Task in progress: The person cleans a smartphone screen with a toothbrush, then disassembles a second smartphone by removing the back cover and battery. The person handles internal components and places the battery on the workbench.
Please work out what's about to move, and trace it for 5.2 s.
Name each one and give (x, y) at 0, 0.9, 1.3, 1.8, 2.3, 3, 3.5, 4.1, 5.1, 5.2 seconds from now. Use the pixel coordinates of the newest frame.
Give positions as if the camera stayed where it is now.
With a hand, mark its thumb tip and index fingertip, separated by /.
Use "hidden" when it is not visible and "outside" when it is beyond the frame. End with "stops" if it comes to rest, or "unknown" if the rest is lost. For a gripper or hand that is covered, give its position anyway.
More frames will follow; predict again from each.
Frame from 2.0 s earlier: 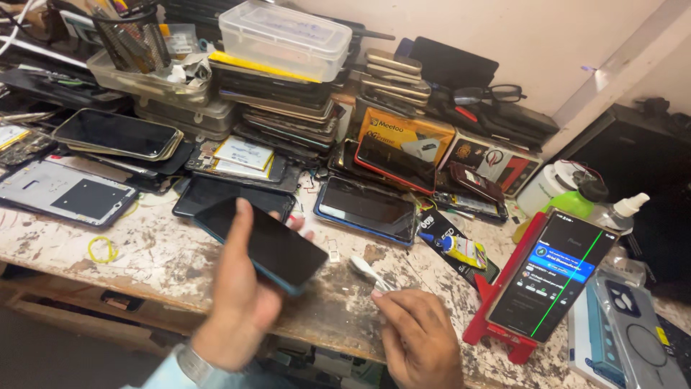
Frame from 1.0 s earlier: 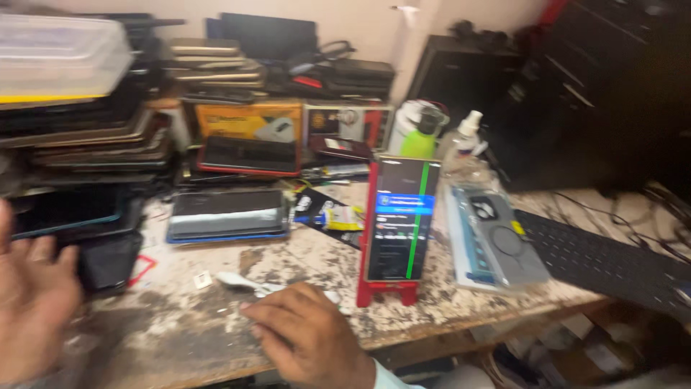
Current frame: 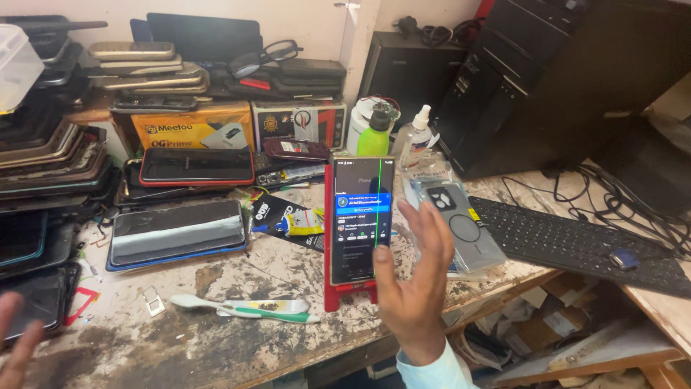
white and green toothbrush: (245, 310) (245, 310) (245, 310) (245, 310) (245, 310) (245, 310) (245, 310) (245, 310) (250, 282) (261, 280)
red-cased Oppo smartphone: (198, 166) (198, 166) (198, 166) (198, 166) (198, 166) (198, 166) (214, 168) (78, 290) outside outside
thin metal pry blade: (270, 306) (270, 306) (270, 306) (270, 306) (270, 306) (270, 306) (270, 306) (270, 306) (237, 303) (247, 298)
right hand: (381, 246)/(422, 203) (375, 283)/(398, 239) (384, 290)/(410, 246) (379, 296)/(431, 260) (326, 308)/(398, 250) (353, 284)/(420, 247) (362, 286)/(423, 250) (368, 285)/(430, 249) (272, 320)/(257, 303) (279, 315)/(265, 296)

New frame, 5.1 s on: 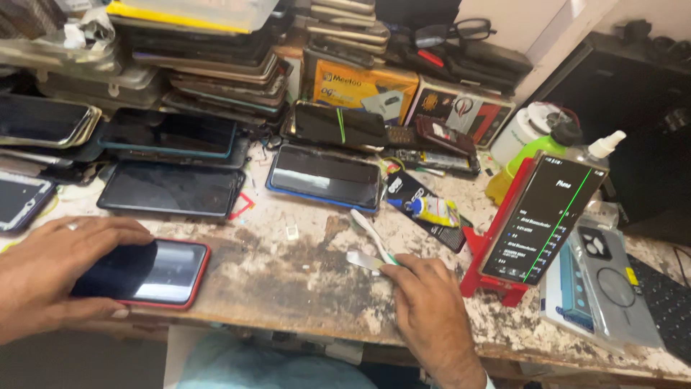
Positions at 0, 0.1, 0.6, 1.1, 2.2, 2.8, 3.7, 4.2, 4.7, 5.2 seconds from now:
white and green toothbrush: (382, 247) (392, 250) (410, 251) stops
backless smartphone with POWER battery: (338, 126) (338, 126) (351, 131) (345, 127) (349, 126) (347, 103) (309, 217) (317, 279) (325, 278) (326, 244)
gold-rimmed phone back cover: (337, 146) (337, 146) (353, 150) (349, 149) (354, 144) (354, 111) (319, 246) (326, 312) (339, 312) (302, 295)
green rubber band: (341, 125) (341, 125) (347, 131) (343, 128) (344, 123) (330, 155) (301, 220) (314, 283) (322, 278) (317, 244)
thin metal pry blade: (367, 261) (376, 261) (390, 266) (390, 266) (390, 266) (390, 266) (390, 266) (390, 266) hidden hidden
left hand: (116, 310)/(142, 238) (122, 311)/(145, 241) (342, 148)/(343, 116) (336, 153)/(343, 111) (345, 140)/(340, 114) (332, 116)/(347, 97) (277, 231)/(312, 192) (318, 340)/(323, 245) (325, 327)/(324, 240) (321, 297)/(313, 220)
right hand: (397, 290)/(388, 269) (404, 288)/(397, 265) (414, 283)/(414, 267) (413, 286)/(421, 267) (414, 286)/(422, 269) (411, 288)/(420, 270) (407, 288)/(418, 267) (408, 285)/(417, 265) (382, 308)/(389, 265) (388, 286)/(395, 241)

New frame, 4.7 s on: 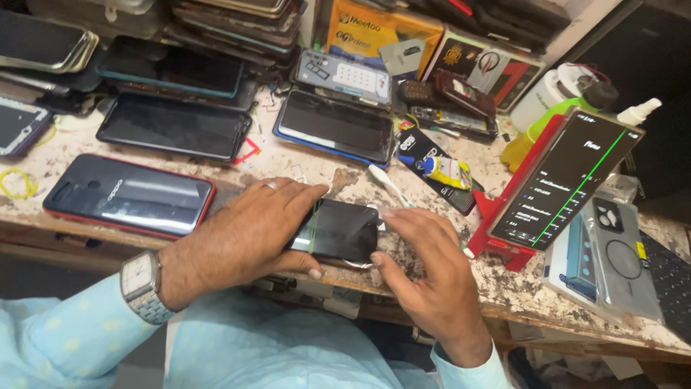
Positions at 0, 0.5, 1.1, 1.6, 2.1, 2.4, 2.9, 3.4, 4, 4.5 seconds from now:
backless smartphone with POWER battery: (316, 227) (314, 193) (171, 196) (165, 199) (166, 202) (176, 201) (181, 202) (191, 205) (192, 202) (155, 215)
gold-rimmed phone back cover: (329, 259) (293, 235) stops
flat black card with white 1-2-3 label: hidden (322, 237) (298, 226) (293, 221) (305, 220) (324, 217) (347, 199) (366, 169) (381, 168) (390, 133)
green rubber band: (313, 227) (305, 192) (192, 216) (185, 221) (177, 215) (184, 209) (187, 209) (196, 213) (198, 209) (171, 227)
left hand: (315, 273)/(320, 186) (314, 242)/(309, 162) (121, 237)/(215, 183) (108, 242)/(210, 188) (92, 226)/(203, 183) (106, 215)/(212, 178) (109, 216)/(215, 180) (118, 214)/(222, 184) (125, 212)/(225, 185) (92, 244)/(185, 190)
right hand: (375, 258)/(386, 216) (384, 237)/(396, 191) (325, 255)/(320, 212) (320, 244)/(315, 196) (336, 232)/(325, 180) (353, 223)/(344, 184) (375, 200)/(371, 176) (392, 180)/(390, 142) (392, 169)/(404, 148) (398, 133)/(399, 127)

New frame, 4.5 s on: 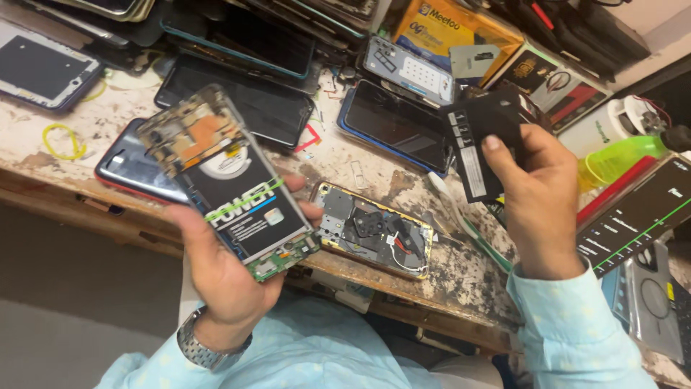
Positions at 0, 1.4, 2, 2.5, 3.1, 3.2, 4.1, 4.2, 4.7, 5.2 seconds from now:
backless smartphone with POWER battery: (230, 185) (232, 193) (236, 197) (237, 201) (236, 199) (236, 199) (235, 199) (237, 198) (223, 193) (220, 187)
flat black card with white 1-2-3 label: (486, 144) (478, 11) (426, 56) hidden hidden hidden (418, 55) (414, 52) (428, 78) (428, 78)
green rubber band: (244, 201) (246, 210) (251, 211) (252, 214) (251, 211) (251, 211) (250, 213) (252, 213) (242, 215) (240, 213)
light blue phone back panel: (407, 70) (407, 70) (398, 50) (413, 27) (415, 26) (417, 22) (391, 48) stops
left hand: (167, 208)/(259, 161) (166, 215)/(259, 165) (168, 219)/(255, 166) (170, 220)/(258, 168) (169, 220)/(256, 167) (168, 220)/(254, 165) (168, 220)/(255, 166) (167, 221)/(255, 165) (160, 231)/(259, 173) (155, 220)/(249, 172)
right hand: (487, 143)/(487, 136) (469, 23)/outside (414, 79)/(416, 52) (436, 36)/(425, 6) (440, 34)/(430, 15) (444, 33)/(434, 12) (425, 97)/(415, 64) (418, 93)/(411, 63) (426, 136)/(420, 120) (456, 251)/(453, 235)

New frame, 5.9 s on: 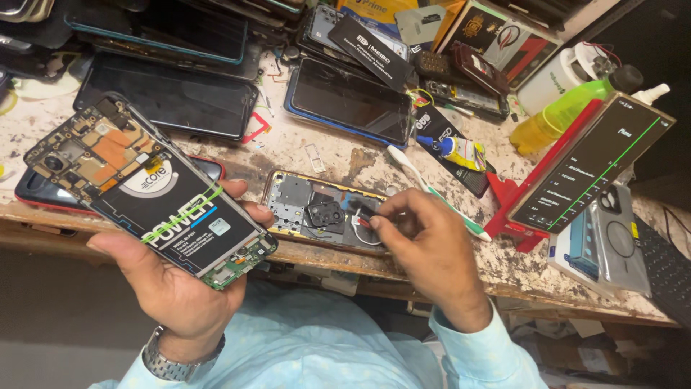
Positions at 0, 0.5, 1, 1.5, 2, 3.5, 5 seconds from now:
backless smartphone with POWER battery: (153, 194) (154, 191) (154, 191) (157, 194) (148, 221) (158, 92) (322, 237)
gold-rimmed phone back cover: (329, 213) (329, 213) (331, 213) (335, 218) (354, 230) stops
green rubber band: (182, 216) (182, 215) (184, 213) (185, 214) (170, 238) hidden hidden
small black phone component: (367, 207) (378, 222) (370, 219) stops
left hand: (83, 237)/(192, 173) (83, 235)/(191, 170) (79, 235)/(202, 177) (89, 242)/(202, 179) (74, 260)/(187, 200) (177, 132)/(165, 65) (322, 219)/(345, 215)
right hand: (379, 223)/(388, 216) (396, 229)/(403, 225) (358, 263)/(365, 193) (361, 265)/(365, 187) (378, 227)/(374, 209) (417, 232)/(420, 218) (314, 361)/(344, 305)

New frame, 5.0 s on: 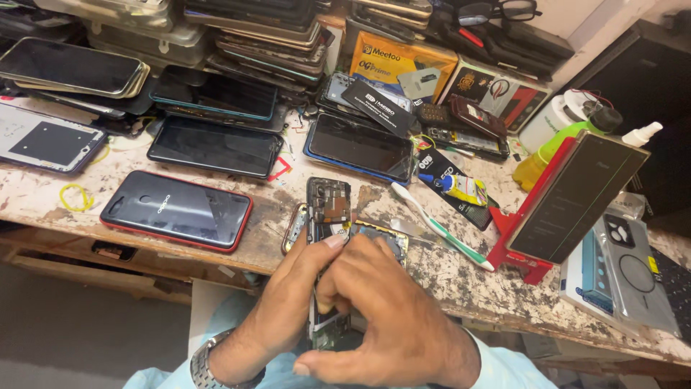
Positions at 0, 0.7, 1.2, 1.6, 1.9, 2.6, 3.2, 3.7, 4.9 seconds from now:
backless smartphone with POWER battery: (328, 259) (302, 254) (288, 266) (302, 272) (298, 265) (254, 241) (258, 245) (268, 245) (291, 253)
green rubber band: hidden (316, 264) (312, 270) (316, 274) (314, 282) (295, 274) (328, 255) hidden (382, 210)
left hand: (327, 243)/(349, 241) (286, 218)/(329, 228) (266, 215)/(340, 215) (275, 220)/(347, 216) (259, 217)/(324, 199) (218, 223)/(248, 185) (215, 218)/(258, 190) (221, 212)/(287, 186) (239, 214)/(317, 196)
right hand: (313, 359)/(339, 311) (323, 360)/(328, 359) (353, 303)/(360, 288) (350, 290)/(353, 285) (389, 307)/(384, 304) (287, 363)/(290, 357) (347, 299)/(347, 291) (392, 195)/(397, 185) (352, 295)/(351, 251)

